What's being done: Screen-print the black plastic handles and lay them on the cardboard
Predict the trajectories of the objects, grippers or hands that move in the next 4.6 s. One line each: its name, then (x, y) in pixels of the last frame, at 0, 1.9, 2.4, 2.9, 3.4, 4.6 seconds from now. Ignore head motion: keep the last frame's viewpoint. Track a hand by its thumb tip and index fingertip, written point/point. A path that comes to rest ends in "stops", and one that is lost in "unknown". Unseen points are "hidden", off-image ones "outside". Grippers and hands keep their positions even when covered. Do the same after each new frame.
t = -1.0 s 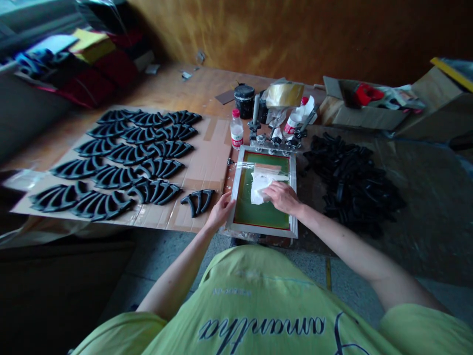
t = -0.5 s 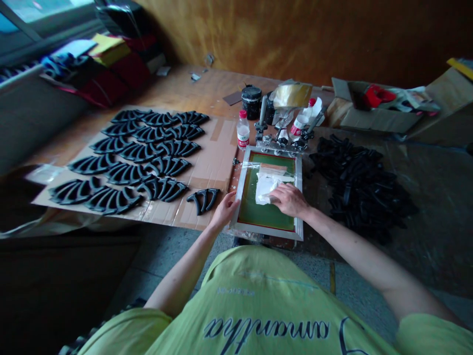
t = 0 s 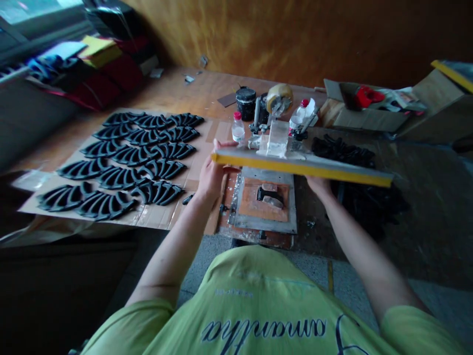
hinged screen-printing frame with green mesh: (288, 161) (274, 190) (264, 193) (266, 193) (290, 150) (297, 138)
ink-covered wooden squeegee: (278, 137) (278, 137) (268, 192) (271, 188) (280, 130) (280, 130)
black plastic handle: hidden hidden hidden hidden (270, 196) (175, 214)
left hand: (217, 140)/(236, 147) (227, 175)/(236, 178) (236, 201)/(231, 192) (236, 200)/(233, 193) (219, 138)/(234, 144) (182, 210)/(179, 222)

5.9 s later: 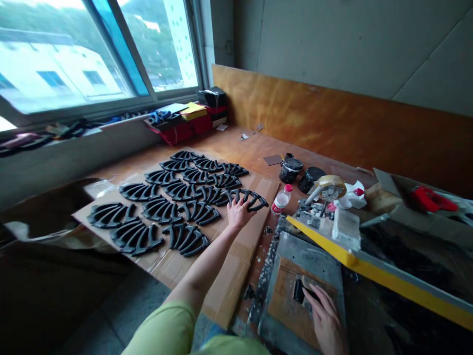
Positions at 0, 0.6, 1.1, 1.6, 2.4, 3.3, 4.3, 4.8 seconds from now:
hinged screen-printing frame with green mesh: (370, 258) (370, 258) (370, 258) (331, 294) (302, 289) (346, 264) (344, 221) (335, 242)
ink-covered wooden squeegee: (346, 228) (346, 228) (346, 228) (346, 228) (332, 332) (372, 265) stops
bunch of black plastic handles: (253, 200) (261, 178) (268, 189) stops
black plastic handle: (239, 196) (250, 176) (254, 183) stops
black plastic handle: (232, 197) (244, 177) (249, 182) stops
black plastic handle: (305, 293) (308, 295) (310, 296) hidden hidden (342, 345) (244, 260) (243, 259)
black plastic handle: hidden hidden hidden hidden hidden hidden (377, 316) (307, 293)
left hand: (254, 211)/(250, 203) (263, 187)/(260, 179) (280, 198)/(279, 194) (293, 261)/(291, 259) (272, 280)/(267, 264) (294, 245)/(299, 245) (253, 259)/(241, 266) (300, 239)/(305, 246)

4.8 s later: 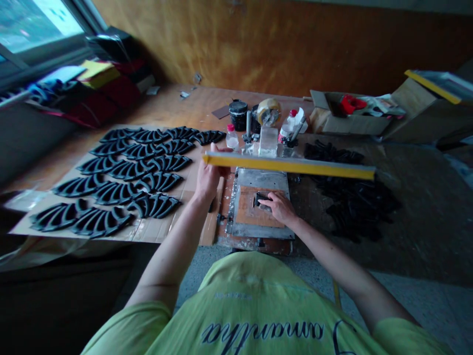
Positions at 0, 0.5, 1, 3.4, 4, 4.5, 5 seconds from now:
hinged screen-printing frame with green mesh: (279, 160) (274, 182) (263, 202) (287, 139) (285, 138) (262, 201) (262, 201)
ink-covered wooden squeegee: (268, 141) (268, 141) (260, 181) hidden hidden (263, 178) (267, 199)
black plastic handle: (262, 200) hidden hidden (200, 200) stops
black plastic handle: hidden hidden hidden (320, 209) (262, 202) hidden hidden
left hand: (214, 145)/(231, 155) (218, 168)/(232, 174) (234, 205)/(231, 198) (206, 201)/(199, 211) (214, 135)/(231, 140) (233, 207)/(229, 198) (233, 207)/(231, 201)
right hand: (267, 206)/(259, 202) (281, 197)/(276, 195) (263, 189)/(263, 186) (322, 211)/(321, 207) (261, 204)/(255, 201) (279, 179)/(280, 166) (269, 207)/(265, 209)

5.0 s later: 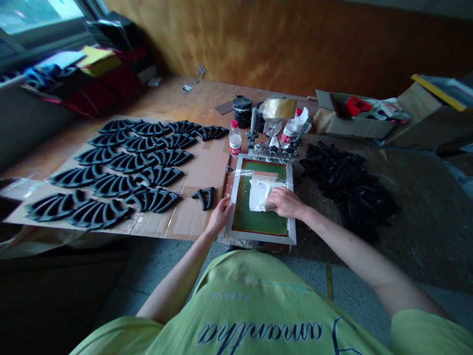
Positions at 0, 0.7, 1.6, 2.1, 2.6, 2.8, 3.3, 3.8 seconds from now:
hinged screen-printing frame with green mesh: (262, 199) (270, 194) (291, 138) (291, 138) (266, 199) stops
ink-covered wooden squeegee: (269, 198) (269, 163) (269, 163) (269, 163) (269, 163) (266, 177) (267, 193) (267, 174)
black plastic handle: hidden hidden (322, 222) (273, 203) hidden hidden hidden hidden
left hand: (234, 204)/(232, 199) (227, 180)/(233, 181) (198, 199)/(203, 210) (211, 162)/(215, 170) (231, 191)/(234, 189) (237, 205)/(231, 194) (235, 204)/(232, 197) (232, 198)/(230, 191)
right hand: (270, 206)/(266, 208) (295, 160)/(294, 156) (321, 220)/(310, 219) (279, 205)/(273, 198) (296, 181)/(292, 177) (271, 180)/(273, 170) (271, 204)/(269, 206) (271, 176)/(270, 162)

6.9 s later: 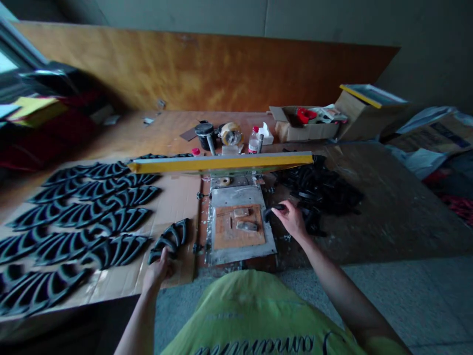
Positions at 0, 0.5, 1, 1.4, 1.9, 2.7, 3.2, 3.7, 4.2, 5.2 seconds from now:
hinged screen-printing frame with green mesh: (225, 166) (225, 166) (228, 218) (233, 220) (233, 221) (230, 164) (237, 166) stops
ink-covered wooden squeegee: (231, 150) (231, 150) (231, 150) (234, 201) (234, 219) hidden hidden hidden hidden (219, 154)
black plastic handle: (183, 230) (183, 230) (183, 230) (183, 230) (183, 230) (183, 230) (183, 230) (183, 230) (183, 230) (180, 194)
black plastic handle: (176, 235) (176, 235) (176, 235) (176, 235) (176, 235) (176, 235) (176, 235) (176, 235) (176, 235) (167, 196)
black plastic handle: (169, 241) (169, 241) (169, 241) (169, 241) (169, 241) (169, 241) (169, 241) (169, 241) (169, 241) (160, 198)
black plastic handle: (161, 252) (155, 255) (155, 255) (155, 255) (155, 255) (155, 255) (155, 255) (155, 255) (155, 255) (150, 201)
black plastic handle: (273, 211) (237, 220) hidden hidden hidden (238, 221) (210, 234) (154, 269) (153, 264) (147, 208)
black plastic handle: hidden hidden hidden hidden hidden hidden hidden (298, 228) (289, 212) (237, 220)
left hand: (170, 247)/(168, 265) (162, 216)/(170, 222) (181, 209)/(196, 209) (208, 230)/(204, 222) (208, 230)/(206, 223) (165, 174)/(188, 177) (213, 231)/(221, 237) (155, 264)/(170, 266) (172, 252)/(166, 253) (181, 207)/(172, 203)
right hand: (274, 209)/(277, 209) (238, 223)/(236, 216) unknown

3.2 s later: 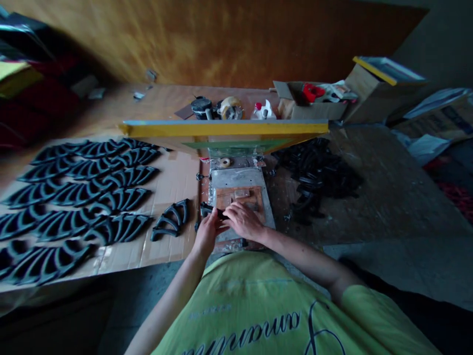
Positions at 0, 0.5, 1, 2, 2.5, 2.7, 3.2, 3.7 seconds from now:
black plastic handle: (185, 209) (185, 209) (185, 209) (180, 173) (189, 152) stops
black plastic handle: (177, 213) (177, 213) (177, 213) (165, 173) (179, 151) stops
black plastic handle: (171, 218) (171, 218) (171, 218) (158, 175) (172, 153) (172, 153) (172, 157) (172, 157)
black plastic handle: (164, 230) (164, 230) (164, 230) (150, 179) (163, 154) (164, 154) (164, 159) (164, 159)
black plastic handle: (213, 212) (158, 244) (157, 239) (147, 186) (157, 158) stops
black plastic handle: hidden (298, 210) (291, 195) (239, 200) stops
left hand: (216, 209)/(224, 216) (159, 239)/(174, 242) (175, 230)/(169, 230) (182, 186)/(172, 182) (189, 161)/(182, 159) (187, 161)/(179, 154) (194, 192)/(189, 187) (195, 194)/(192, 190)
right hand: (228, 217)/(228, 215) (305, 209)/(298, 209) (292, 199)/(290, 197) (243, 200)/(236, 200) stops

